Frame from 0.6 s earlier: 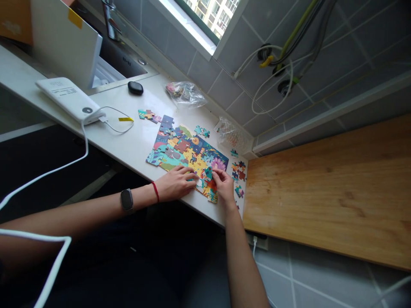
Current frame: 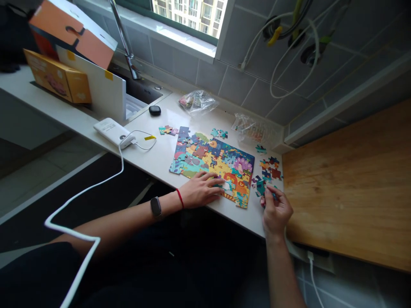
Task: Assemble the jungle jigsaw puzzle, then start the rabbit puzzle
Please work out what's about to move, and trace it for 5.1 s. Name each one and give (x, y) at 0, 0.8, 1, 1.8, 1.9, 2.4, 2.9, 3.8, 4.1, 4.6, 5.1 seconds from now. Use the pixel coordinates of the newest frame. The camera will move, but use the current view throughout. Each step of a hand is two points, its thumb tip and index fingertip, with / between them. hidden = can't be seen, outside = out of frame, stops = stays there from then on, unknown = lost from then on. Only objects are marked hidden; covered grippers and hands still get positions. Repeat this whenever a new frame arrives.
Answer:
teal puzzle piece: (260, 187) (261, 183) (261, 184) (261, 182) (260, 182) (258, 183) (252, 183) (250, 178) (251, 180) (238, 186) (206, 165)
teal puzzle piece: (215, 133) (215, 133) (215, 133) (214, 127) (223, 130) (246, 191) (247, 198) (248, 194) (251, 196) (244, 202) (216, 176)
left hand: (219, 197)/(223, 192) (222, 158)/(225, 152) (217, 139)/(221, 129) (223, 129)/(215, 124) (230, 132)/(219, 128) (253, 192)/(244, 180) (258, 194)/(244, 187) (260, 189)/(245, 185) (263, 193)/(245, 189) (248, 200)/(244, 182) (221, 174)/(206, 161)
right hand: (266, 188)/(265, 187) (268, 191)/(264, 188) (269, 191)/(266, 188) (269, 189)/(267, 186) (271, 189)/(270, 185) (272, 190)/(268, 183) (265, 190)/(261, 184) (261, 191)/(259, 179) (259, 190)/(257, 180) (250, 196)/(248, 182) (254, 192)/(248, 186)

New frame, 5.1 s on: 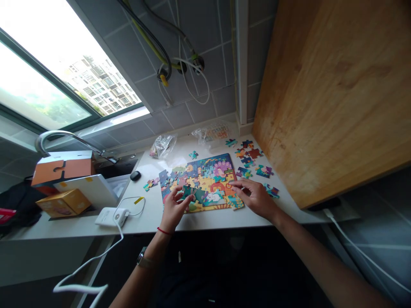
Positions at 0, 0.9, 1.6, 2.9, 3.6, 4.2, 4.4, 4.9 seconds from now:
teal puzzle piece: (189, 192) (188, 198) (189, 204) (194, 195) (197, 198) stops
teal puzzle piece: (200, 196) (201, 201) (201, 203) (205, 195) stops
left hand: (196, 194)/(185, 190) (195, 200)/(186, 190) (190, 212)/(190, 202) (200, 221)/(199, 201) (190, 226)/(195, 217) stops
right hand: (233, 188)/(227, 186) (227, 205)/(221, 204) (227, 204)/(223, 202) (215, 211)/(205, 207) (202, 201)/(195, 195) (199, 202)/(192, 198) (198, 205)/(193, 201) (202, 208)/(190, 201)

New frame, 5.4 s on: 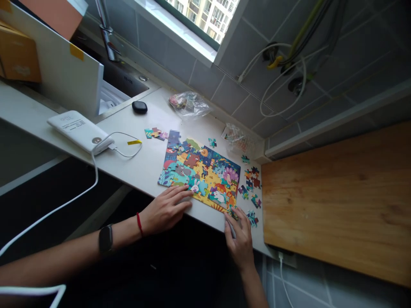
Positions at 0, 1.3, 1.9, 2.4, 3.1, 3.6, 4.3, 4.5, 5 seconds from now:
green and yellow corner puzzle piece: (232, 214) (247, 216) (253, 221) (250, 218) (258, 220) hidden hidden hidden hidden
left hand: (182, 208)/(192, 206) (199, 194)/(211, 189) (200, 197)/(207, 197) (202, 197)/(207, 196) (200, 197)/(207, 196) (200, 197)/(207, 197) (200, 196)/(206, 196) (199, 196)/(207, 194) (179, 158)/(176, 143)
right hand: (229, 223)/(223, 213) (244, 226)/(240, 221) (257, 211)/(242, 212) (252, 211)/(243, 219) (255, 210)/(239, 220) (255, 211)/(239, 221) (252, 211)/(237, 221) (250, 211)/(236, 220) (248, 210)/(235, 220)

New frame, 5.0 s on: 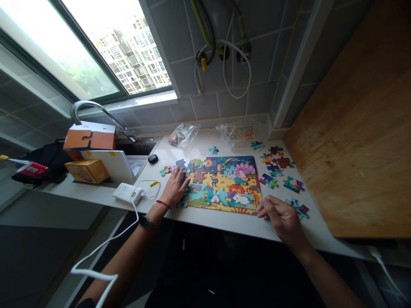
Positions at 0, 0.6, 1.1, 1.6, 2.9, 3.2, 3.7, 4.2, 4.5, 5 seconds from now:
dark blue puzzle piece: hidden hidden hidden (187, 168) (213, 180) (242, 198) (244, 202) (242, 204) (240, 205) (236, 206)
dark blue patterned puzzle piece: hidden hidden hidden (184, 176) (204, 188) (232, 209) (230, 214) (228, 215) (223, 217) (215, 220)
left hand: (189, 180)/(184, 169) (194, 182)/(189, 170) (189, 178)/(186, 168) (189, 172)/(190, 161) (211, 179)/(207, 179) (242, 194)/(236, 194) (243, 199)/(236, 200) (241, 200)/(234, 200) (240, 201)/(232, 203) (235, 203)/(230, 205)
right hand: (262, 200)/(258, 217) (262, 199)/(257, 217) (262, 200)/(257, 216) (262, 200)/(257, 217) (259, 203)/(255, 216) (253, 207)/(252, 211) (254, 205)/(251, 202) (253, 208)/(250, 205) (251, 211)/(248, 208) (248, 214)/(243, 212)

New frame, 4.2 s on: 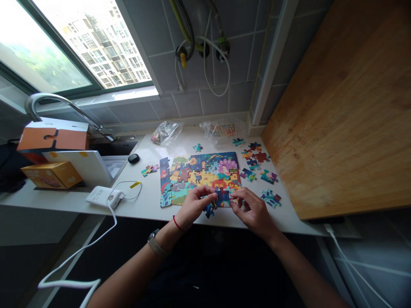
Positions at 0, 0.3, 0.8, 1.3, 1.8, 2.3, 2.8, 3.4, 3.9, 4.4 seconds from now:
dark blue puzzle piece: (222, 198) (220, 199) (217, 201) (207, 190) (197, 170) (198, 171) (199, 171) hidden hidden hidden
dark blue patterned puzzle piece: (209, 210) (204, 212) (197, 215) (183, 209) hidden hidden hidden (191, 173) (195, 172) (196, 171)
left hand: (221, 194)/(216, 195) (219, 195)/(213, 198) (215, 197)/(211, 200) (197, 186)/(200, 184) (191, 168)/(198, 165) (192, 172)/(199, 170) (193, 173)/(197, 176) (191, 162)/(196, 159) (192, 166)/(196, 161) (194, 169)/(197, 163)
right hand: (233, 201)/(230, 199) (231, 204)/(228, 202) (228, 207)/(223, 206) (217, 192)/(213, 190) (207, 172)/(207, 175) (208, 173)/(210, 176) (205, 177)/(199, 169) (218, 162)/(215, 162) (207, 177)/(203, 176) (206, 179)/(200, 173)

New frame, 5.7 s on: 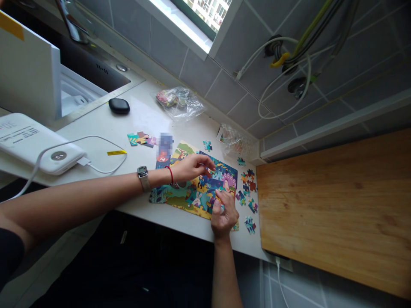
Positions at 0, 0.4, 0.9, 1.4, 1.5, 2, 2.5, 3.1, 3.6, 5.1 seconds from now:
dark blue patterned puzzle piece: (214, 182) (220, 180) (219, 180) (206, 151) (197, 150) (192, 152) (192, 154) (193, 154) (191, 155) hidden
left hand: (208, 171)/(214, 171) (209, 186)/(219, 177) (210, 188)/(215, 176) (200, 160)/(201, 150) (194, 155)/(194, 146) (190, 155)/(190, 146) (189, 153)/(194, 156) (186, 148)/(197, 153) (185, 151)/(194, 156) (190, 191)/(207, 172)
right hand: (217, 201)/(214, 192) (219, 202)/(219, 188) (218, 202)/(217, 188) (221, 198)/(220, 189) (221, 197)/(219, 189) (220, 197)/(216, 191) (219, 197)/(215, 191) (220, 197)/(215, 192) (224, 199)/(219, 194) (220, 218)/(222, 207)

